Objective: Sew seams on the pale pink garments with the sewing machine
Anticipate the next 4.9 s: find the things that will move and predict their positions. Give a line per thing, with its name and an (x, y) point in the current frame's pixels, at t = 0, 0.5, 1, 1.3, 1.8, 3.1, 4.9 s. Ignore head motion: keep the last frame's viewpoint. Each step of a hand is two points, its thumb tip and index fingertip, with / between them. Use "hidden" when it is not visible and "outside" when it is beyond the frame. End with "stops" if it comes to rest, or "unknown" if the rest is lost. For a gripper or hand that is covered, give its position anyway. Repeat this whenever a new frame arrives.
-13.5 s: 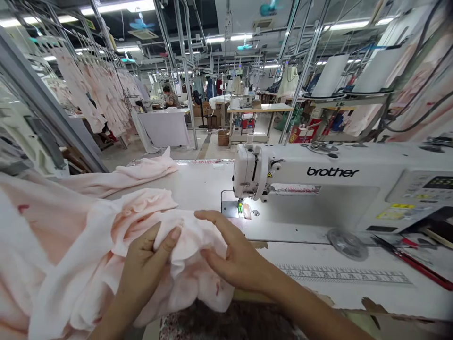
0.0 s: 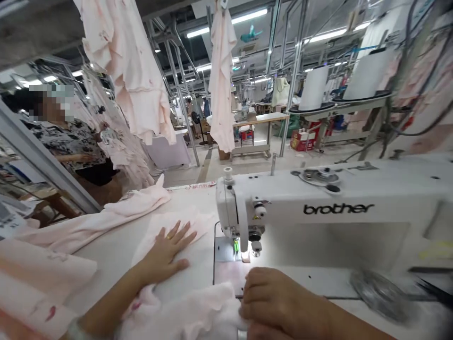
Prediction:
small pink ruffled garment piece: (170, 288) (179, 302) (190, 279) (189, 277) (187, 259) (192, 249) (184, 276)
left hand: (191, 264)/(197, 234) (200, 306)/(216, 279) (221, 277)/(221, 284) (217, 284)/(238, 277) (222, 259)/(237, 254) (219, 260)/(240, 263) unknown
right hand: (244, 339)/(245, 327) outside (247, 333)/(248, 309) (247, 326)/(246, 307) (245, 301)/(245, 280) (248, 283)/(242, 266) (251, 275)/(242, 261)

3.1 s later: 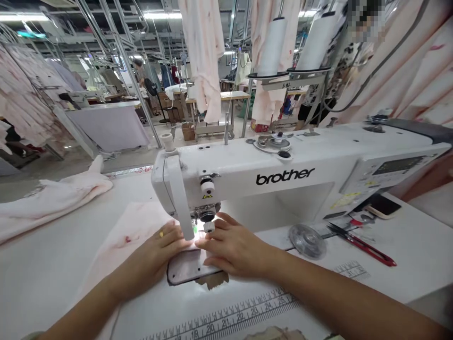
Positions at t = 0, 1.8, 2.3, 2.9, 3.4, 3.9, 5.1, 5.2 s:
small pink ruffled garment piece: (134, 244) (123, 279) (126, 293) (143, 294) (144, 293) (123, 288) (125, 263) (123, 262)
right hand: (204, 262)/(197, 246) (207, 252)/(198, 241) (201, 283)/(191, 275) (205, 289)/(215, 291) (203, 288)/(204, 282) (197, 272)/(200, 255) (209, 246)/(201, 246) (208, 245)/(202, 245)

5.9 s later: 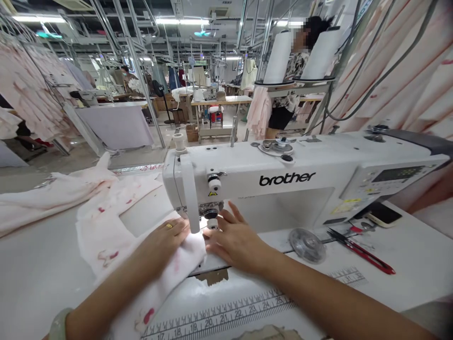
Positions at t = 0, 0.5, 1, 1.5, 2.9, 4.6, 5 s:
small pink ruffled garment piece: (134, 255) (133, 254) (151, 274) (173, 299) (174, 299) (138, 316) (138, 316)
right hand: (205, 247)/(206, 238) (206, 243)/(205, 241) (182, 339)/(171, 297) (191, 284)/(189, 264) (198, 274)/(196, 262) outside (145, 336)/(126, 321)

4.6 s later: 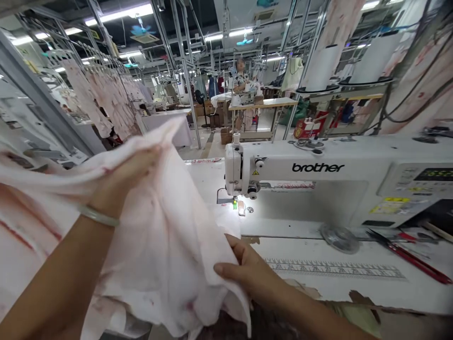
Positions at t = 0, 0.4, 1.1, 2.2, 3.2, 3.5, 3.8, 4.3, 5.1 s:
large pale pink garment panel: (152, 236) (159, 232) (188, 230) (212, 214) (208, 212) (209, 213) (210, 215) (208, 215) (211, 210)
right hand: (221, 275)/(208, 243) (222, 231)/(205, 233) (244, 243)/(237, 219) (240, 231)/(243, 234) (237, 232)/(240, 225) (239, 229)/(243, 226) (239, 227)/(244, 225) (239, 223)/(243, 218) (242, 223)/(242, 213)

